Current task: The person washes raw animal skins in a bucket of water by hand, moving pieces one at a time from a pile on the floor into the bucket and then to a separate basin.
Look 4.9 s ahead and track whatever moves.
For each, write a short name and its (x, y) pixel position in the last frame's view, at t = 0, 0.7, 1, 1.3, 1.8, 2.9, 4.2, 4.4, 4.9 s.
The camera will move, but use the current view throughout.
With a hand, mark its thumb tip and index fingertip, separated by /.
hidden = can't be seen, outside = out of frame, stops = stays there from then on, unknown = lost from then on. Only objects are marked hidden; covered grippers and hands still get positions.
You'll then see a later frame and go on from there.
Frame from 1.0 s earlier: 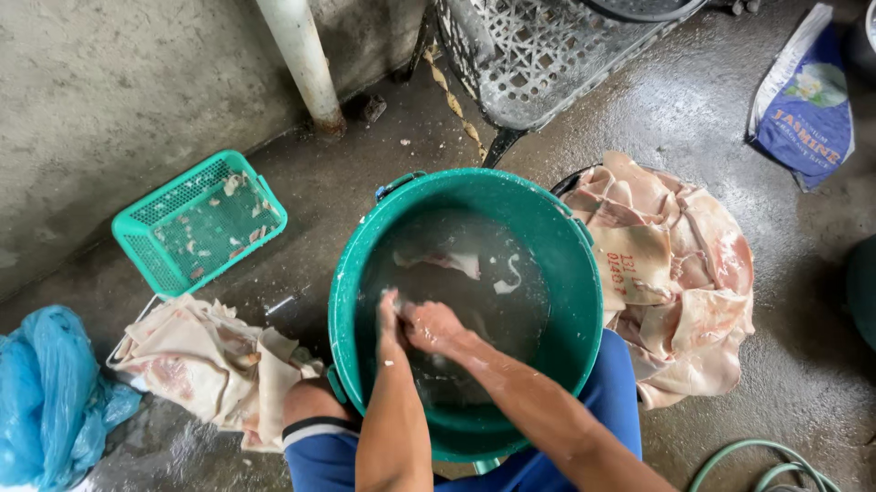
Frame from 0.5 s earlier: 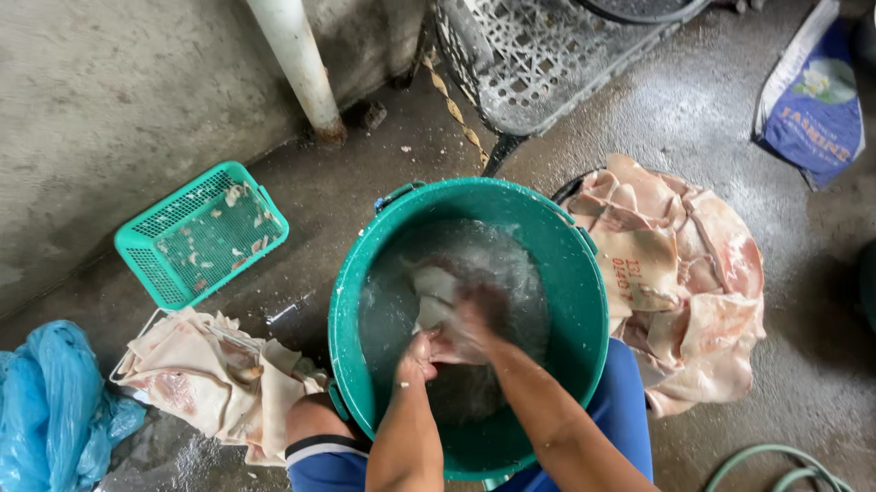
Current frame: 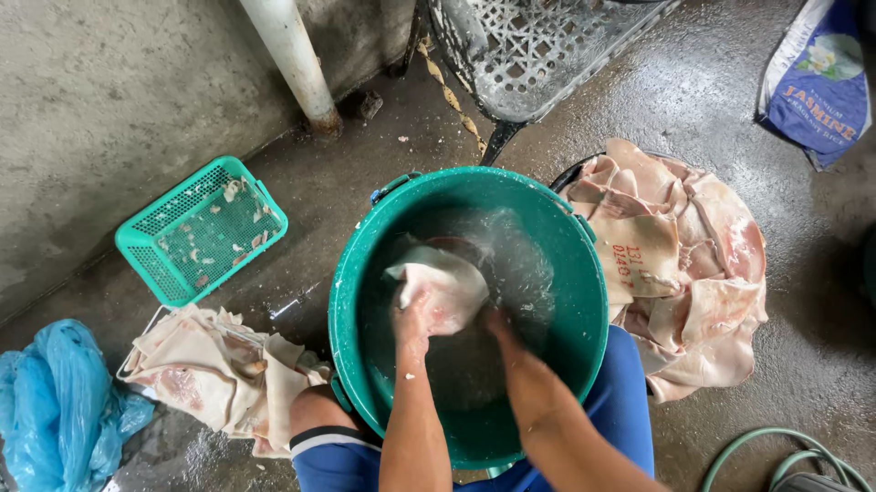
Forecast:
pale raw animal skin piece: (442, 290) (440, 314) (446, 311) (444, 313) (461, 340) (443, 326) (492, 289) (482, 280) (458, 322)
pale raw animal skin piece: hidden hidden hidden (507, 278) (427, 292) (439, 285) (436, 263) (480, 253) (471, 304)
left hand: (425, 289)/(413, 278) (418, 320)/(416, 318) (430, 318)/(433, 316) (433, 320)/(435, 315) (432, 316)/(442, 323) (439, 305)/(428, 299) (452, 289)/(432, 279) (462, 305)/(452, 265) (451, 342)/(435, 311)
right hand: (474, 310)/(481, 315) (416, 327)/(420, 329) (474, 296)/(477, 296) (524, 252)/(516, 233) (478, 299)/(483, 278) (450, 319)/(462, 280) (493, 285)/(478, 258) (524, 310)/(505, 269) (477, 340)/(488, 317)

